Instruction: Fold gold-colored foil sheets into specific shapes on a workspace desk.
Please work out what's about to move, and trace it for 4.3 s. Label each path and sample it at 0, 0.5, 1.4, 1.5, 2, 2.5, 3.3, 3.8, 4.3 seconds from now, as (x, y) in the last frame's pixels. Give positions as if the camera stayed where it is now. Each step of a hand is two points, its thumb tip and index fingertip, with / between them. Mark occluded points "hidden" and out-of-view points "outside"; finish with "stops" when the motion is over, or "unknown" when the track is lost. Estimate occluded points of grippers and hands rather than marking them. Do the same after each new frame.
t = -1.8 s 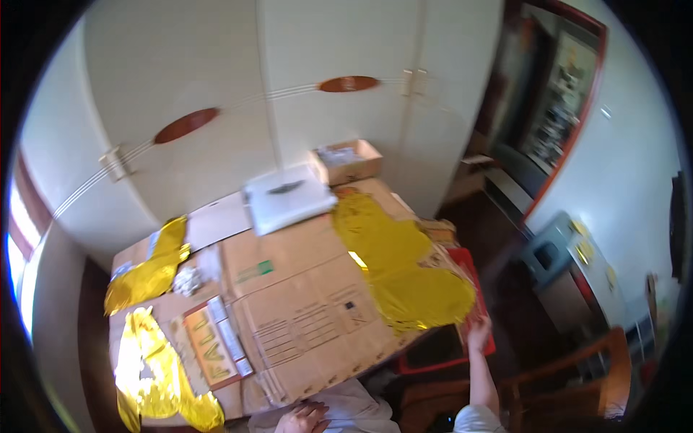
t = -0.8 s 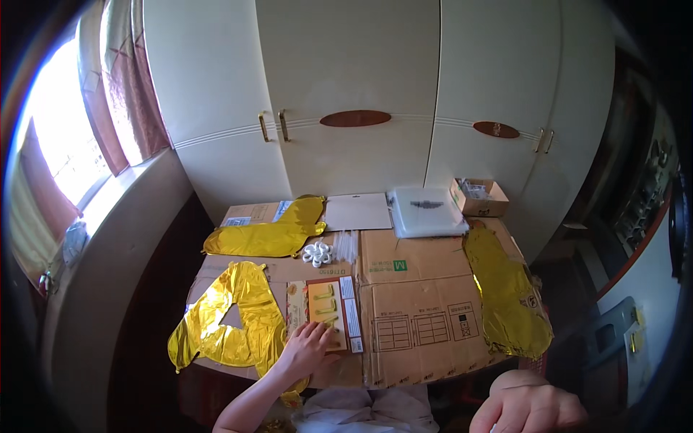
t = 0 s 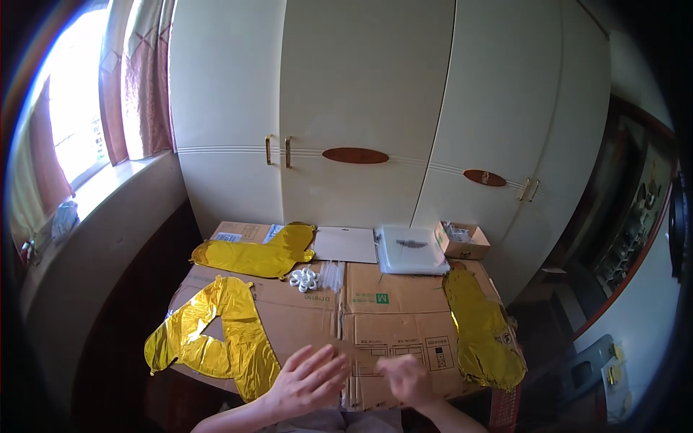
FALL printed card with grey back: (363, 360) (390, 298) (381, 292) stops
left hand: (337, 385)/(346, 370) (304, 393)/(309, 384) (227, 388)/(222, 387) (228, 400)/(222, 398) (253, 396)/(253, 382) (255, 394)/(255, 386) (278, 404)/(273, 388) (269, 397)/(265, 391) (267, 397)/(265, 392)
right hand: (386, 372)/(382, 362) (401, 313)/(398, 307) (298, 407)/(281, 382) (289, 412)/(267, 393) (293, 402)/(287, 392) (296, 399)/(290, 394) (283, 384)/(284, 381) (281, 390)/(279, 386) (276, 396)/(281, 388)

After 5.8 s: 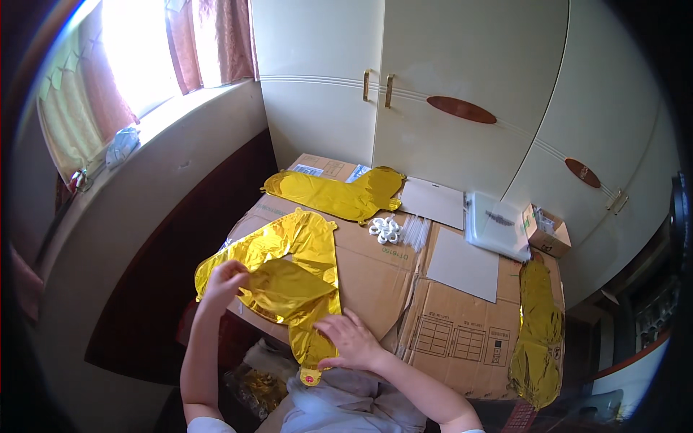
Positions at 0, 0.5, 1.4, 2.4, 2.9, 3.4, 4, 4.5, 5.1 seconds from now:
gold foil letter A balloon: (284, 276) (268, 244) (258, 240) (258, 230) (247, 228) (173, 244) (75, 254) (245, 261) (452, 278)
left hand: (246, 275)/(246, 273) (189, 231)/(190, 232) (191, 212)/(185, 205) (313, 230)/(307, 223) (241, 178)/(234, 176) (112, 198)/(109, 204) (45, 192)/(44, 192) (328, 295)/(341, 280) (389, 283)/(389, 248)
right hand: (321, 365)/(317, 323) (317, 357)/(320, 325) (304, 266)/(311, 246) (304, 264)/(313, 242) (304, 265)/(312, 244) (306, 264)/(314, 242) (300, 264)/(308, 241) (343, 221)/(318, 229) (503, 256)/(494, 251)

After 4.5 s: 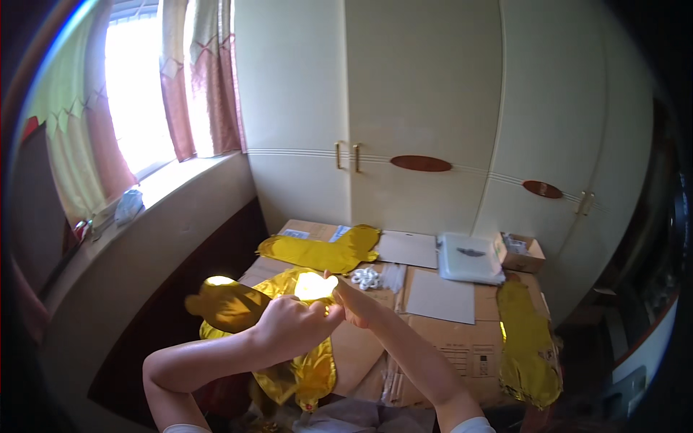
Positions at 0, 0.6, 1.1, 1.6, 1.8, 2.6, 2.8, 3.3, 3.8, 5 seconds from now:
FALL printed card with grey back: (441, 297) (441, 297) (441, 297) (441, 297) (441, 297) (441, 297) (441, 297) (462, 307) (473, 301) (407, 249)
gold foil letter A balloon: (251, 306) (425, 304) (437, 295) (423, 323) (426, 321) (422, 340) (423, 338) (424, 337) (425, 337) (432, 332)
left hand: (319, 322)/(328, 310) (364, 309)/(362, 284) (371, 294)/(373, 299) (375, 323)/(368, 317) (392, 331)/(389, 309) (398, 389)/(407, 359) (401, 386)/(409, 356) unknown
right hand: (326, 269)/(309, 279) (457, 277)/(450, 275) (477, 257)/(472, 261) (468, 303)/(471, 297) (472, 309)/(473, 299) (478, 348)/(470, 323) (477, 343)/(465, 323) (487, 338)/(474, 322) (496, 311)/(495, 308) (423, 263)/(420, 252)

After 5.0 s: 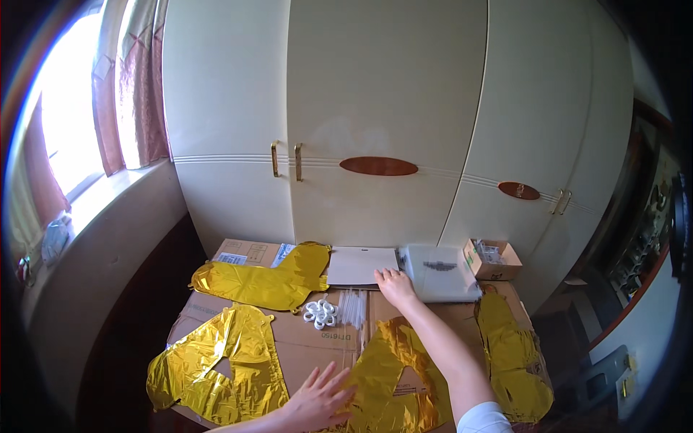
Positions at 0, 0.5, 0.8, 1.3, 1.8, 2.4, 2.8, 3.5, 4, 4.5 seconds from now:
gold foil letter F balloon: (513, 355) (513, 355) (513, 355) (513, 355) (515, 361) (524, 358) (522, 354) (539, 351) (541, 293) (504, 253)
left hand: (352, 416)/(354, 383) (292, 312)/(289, 303) (323, 353)/(325, 335) (396, 413)/(407, 378) (429, 398)/(439, 378) (492, 384)/(497, 381) (506, 372)/(510, 369) (524, 340)/(535, 328) (535, 278)/(542, 247) (497, 219)/(504, 190)
right hand: (383, 282)/(379, 269) (372, 296)/(360, 281) (458, 348)/(455, 329) (498, 408)/(503, 389) (506, 394)/(506, 391) (516, 400)/(517, 394) (490, 390)/(492, 376) (495, 361)/(500, 348) (490, 362)/(494, 345) (491, 362)/(498, 342)

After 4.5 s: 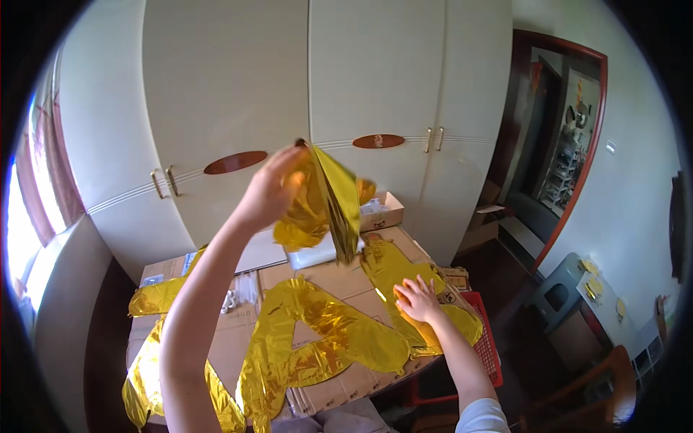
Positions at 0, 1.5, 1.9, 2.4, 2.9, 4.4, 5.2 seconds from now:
gold foil letter F balloon: (323, 200) (318, 339) (317, 338) (313, 339) (290, 308) stops
left hand: (297, 175)/(301, 150) (303, 350)/(299, 327) (303, 349)/(295, 322) (301, 349)/(294, 323) (261, 290)/(266, 278) (201, 304)/(201, 302) (194, 298)/(193, 295)
right hand: (397, 304)/(398, 283) (340, 403)/(333, 397) (342, 405)/(332, 399) (339, 418)/(333, 400) (291, 337)/(289, 330) (210, 307)/(210, 299) (195, 289)/(195, 285)

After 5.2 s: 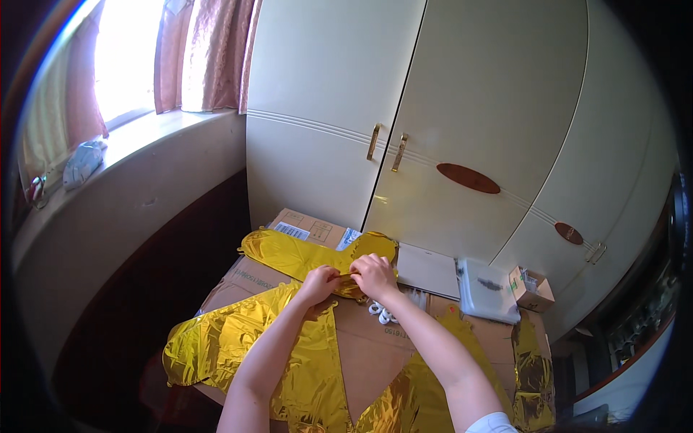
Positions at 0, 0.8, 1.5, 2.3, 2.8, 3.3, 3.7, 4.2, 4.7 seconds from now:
gold foil letter L balloon: (319, 260) (321, 259) (320, 260) (320, 258) (326, 255) (347, 237) (278, 184) (249, 198) (261, 251)
left hand: (339, 281)/(338, 276) (339, 274)/(335, 273) (339, 276)/(338, 274) (340, 277)/(336, 277) (339, 274)/(335, 274) (323, 241)/(321, 241) (243, 156)/(246, 148) (217, 151)/(227, 137) (232, 191)/(240, 189)
right hand: (352, 275)/(354, 270) (352, 295)/(357, 294) (355, 283)/(353, 281) (351, 289)/(357, 282) (348, 286)/(362, 263) (346, 287)/(362, 264) (345, 288)/(361, 264) (346, 288)/(362, 262) (354, 280)/(363, 263)

